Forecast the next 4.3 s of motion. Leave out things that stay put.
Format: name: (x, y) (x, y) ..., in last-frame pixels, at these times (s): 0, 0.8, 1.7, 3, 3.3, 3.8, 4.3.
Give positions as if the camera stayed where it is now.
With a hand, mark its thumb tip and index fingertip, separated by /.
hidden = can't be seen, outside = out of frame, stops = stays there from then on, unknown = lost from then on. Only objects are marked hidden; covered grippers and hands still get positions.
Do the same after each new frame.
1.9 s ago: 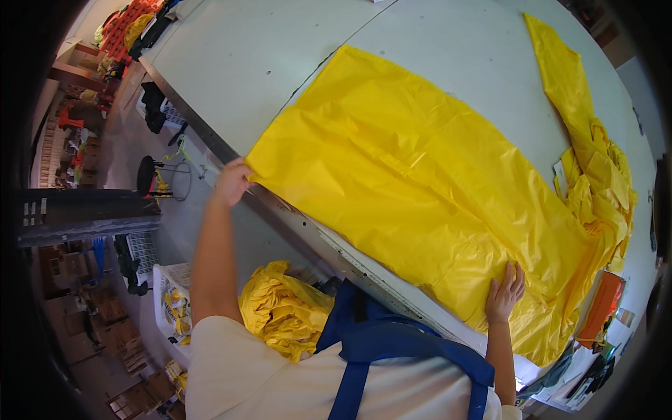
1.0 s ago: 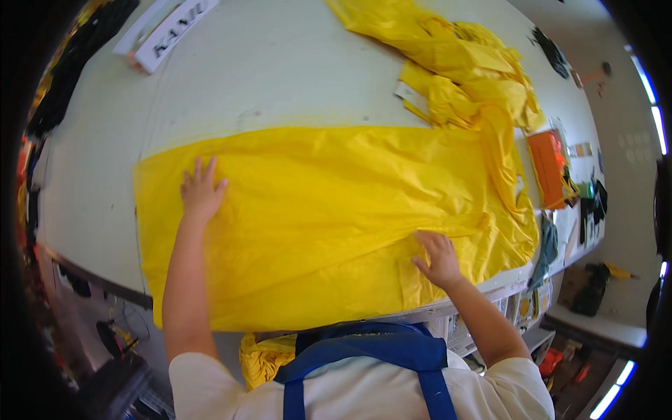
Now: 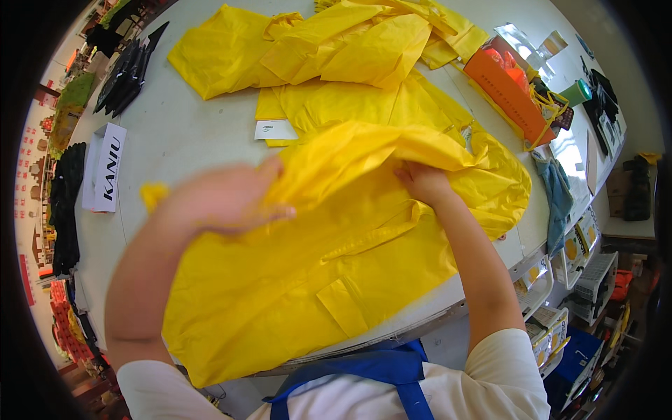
yellow raincoat: (336, 247) (352, 230) (267, 276) (323, 290) (292, 306) (268, 330) (255, 341)
small thread snips: hidden hidden hidden hidden (503, 225) (396, 351) (369, 377)
left hand: (283, 216)/(273, 176) (332, 135)/(329, 128) (218, 280)/(215, 278) (282, 340)/(285, 336) (304, 354)/(314, 334) (313, 376)/(328, 353) (311, 382)/(313, 361)
right hand: (400, 175)/(403, 154) (478, 159)/(473, 151) (251, 304)/(244, 282) (530, 191)/(537, 186) (496, 235)/(505, 221) (373, 357)/(358, 342) (344, 378)/(337, 378)

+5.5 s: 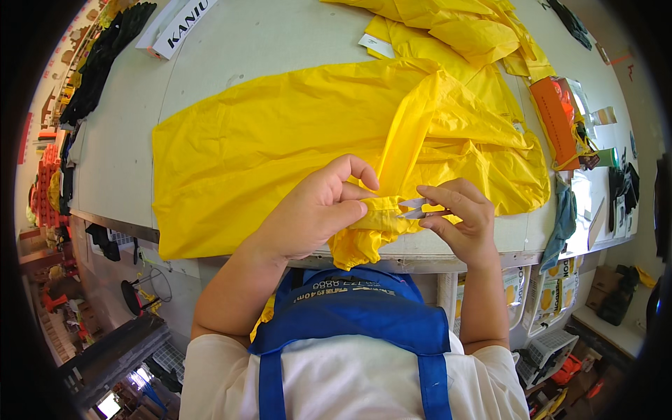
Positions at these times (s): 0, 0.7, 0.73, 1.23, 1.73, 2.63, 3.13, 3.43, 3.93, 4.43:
yellow raincoat: (341, 136) (342, 135) (342, 135) (337, 135) (337, 136) (343, 142) (324, 148) (340, 154) (317, 151) (317, 150)
small thread snips: (424, 209) (417, 211) (417, 211) (414, 210) (426, 191) (537, 231) stops
left hand: (364, 213)/(372, 189) (365, 213)/(373, 189) (365, 213)/(373, 189) (365, 212)/(372, 188) (371, 210)/(380, 188) (341, 168)/(332, 144) (302, 178)/(298, 164) (244, 134)/(246, 127) (270, 156)/(263, 152) (260, 133)/(257, 128)
right hand: (421, 221)/(424, 189) (413, 226)/(416, 195) (413, 226)/(417, 195) (410, 226)/(417, 198) (412, 202)/(416, 181) (428, 192)/(429, 168) (352, 194)/(355, 176) (432, 110)/(444, 89) (440, 77)/(440, 74) (442, 67)/(447, 72)

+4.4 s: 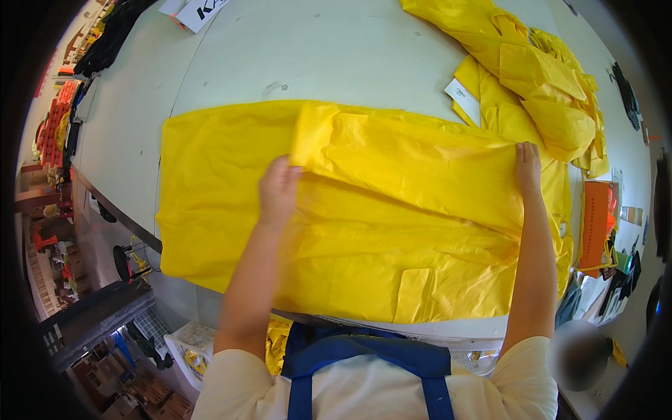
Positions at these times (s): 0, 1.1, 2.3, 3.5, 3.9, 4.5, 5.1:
yellow raincoat: (362, 210) (365, 226) (346, 256) (325, 254) (471, 297) (512, 285) (486, 282)
left hand: (298, 173)/(295, 164) (227, 141)/(228, 134) (289, 257)/(276, 228) (203, 250)/(207, 241) (502, 395)/(545, 371) (477, 326)/(508, 310) (397, 260)/(402, 228)
right hand: (519, 144)/(520, 148) (553, 208)/(559, 193) (462, 279)/(474, 252) (374, 305)/(395, 271) (357, 296)/(361, 278) (511, 338)/(509, 331) (560, 297)/(553, 292)

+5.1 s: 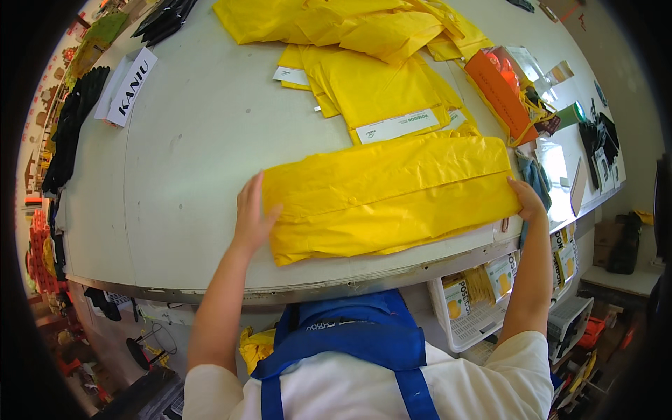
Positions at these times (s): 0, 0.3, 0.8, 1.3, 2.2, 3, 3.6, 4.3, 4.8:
yellow raincoat: (388, 197) (391, 193) (375, 196) (370, 191) (358, 196) (422, 184) (372, 203) (367, 226) (357, 222)
left hand: (280, 211)/(269, 184) (268, 187)/(262, 189) (307, 233)/(300, 201) (313, 245)/(305, 206) (256, 228)/(249, 214) (374, 233)/(375, 194) (313, 221)/(308, 201) (364, 262)/(357, 248) (369, 272)/(373, 261)
right hand: (508, 176)/(501, 180) (510, 162)/(504, 155) (486, 172)/(486, 157) (451, 164)/(463, 133) (360, 190)/(364, 168) (378, 184)/(373, 173) (408, 197)/(413, 166) (407, 227)/(404, 202) (381, 270)/(395, 225)

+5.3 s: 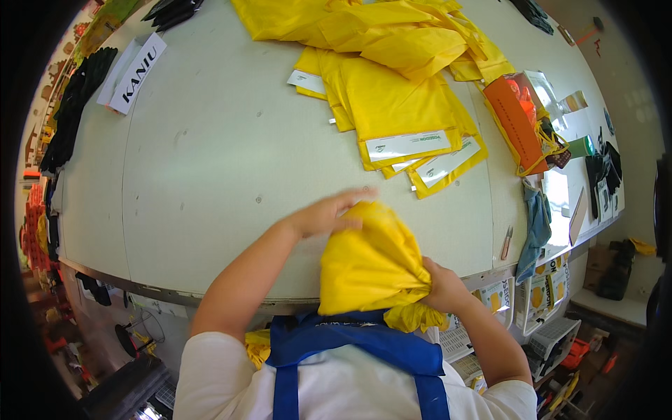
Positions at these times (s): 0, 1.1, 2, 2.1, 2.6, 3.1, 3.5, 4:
yellow raincoat: (376, 262) (354, 260) (378, 256) (377, 268) (360, 287) (371, 267) (368, 260) (366, 248)
yellow storage pouch: (399, 110) (309, 198) (305, 203) (310, 210) (284, 220) (370, 192) (370, 189) (350, 193)
left hand: (358, 217)/(362, 191) (308, 259)/(313, 248) (320, 265)/(334, 247) (328, 274)/(343, 258) (341, 253)/(340, 240) (311, 269)/(301, 244) (338, 253)/(333, 225) (327, 244)/(346, 237)
right hand: (415, 295)/(421, 261) (401, 281)/(394, 246) (395, 281)/(409, 242) (388, 281)/(402, 241) (364, 287)/(376, 241) (378, 250)/(379, 231) (374, 234)/(379, 210) (384, 216)/(390, 198)

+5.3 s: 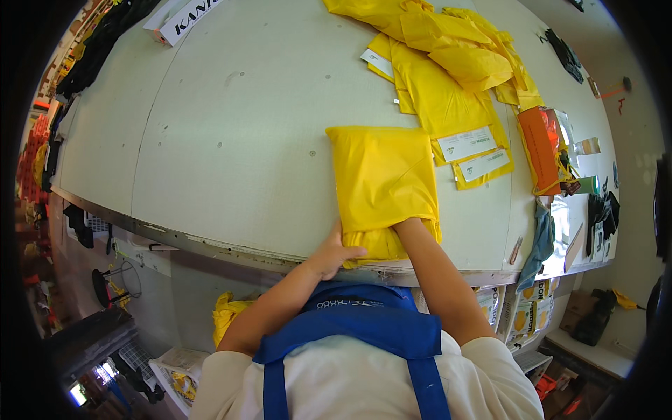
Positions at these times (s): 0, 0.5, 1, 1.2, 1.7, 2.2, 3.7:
yellow raincoat: (376, 244) (326, 224) (351, 231) (356, 226) (350, 230) (362, 232) (343, 225)
yellow storage pouch: (384, 178) (377, 246) (392, 256) (396, 254) (396, 254) (406, 259) (399, 222)
left hand: (360, 252)/(351, 213) (338, 183)/(327, 170) (345, 211)/(343, 213) (341, 210)/(339, 206) (341, 203)/(344, 203) (353, 224)/(360, 221) (326, 248)/(321, 241)
right hand: (367, 207)/(374, 183) (359, 188)/(366, 163) (364, 199)/(365, 176) (368, 202)/(368, 178) (372, 205)/(368, 182) (375, 212)/(370, 184) (335, 271)/(329, 256)

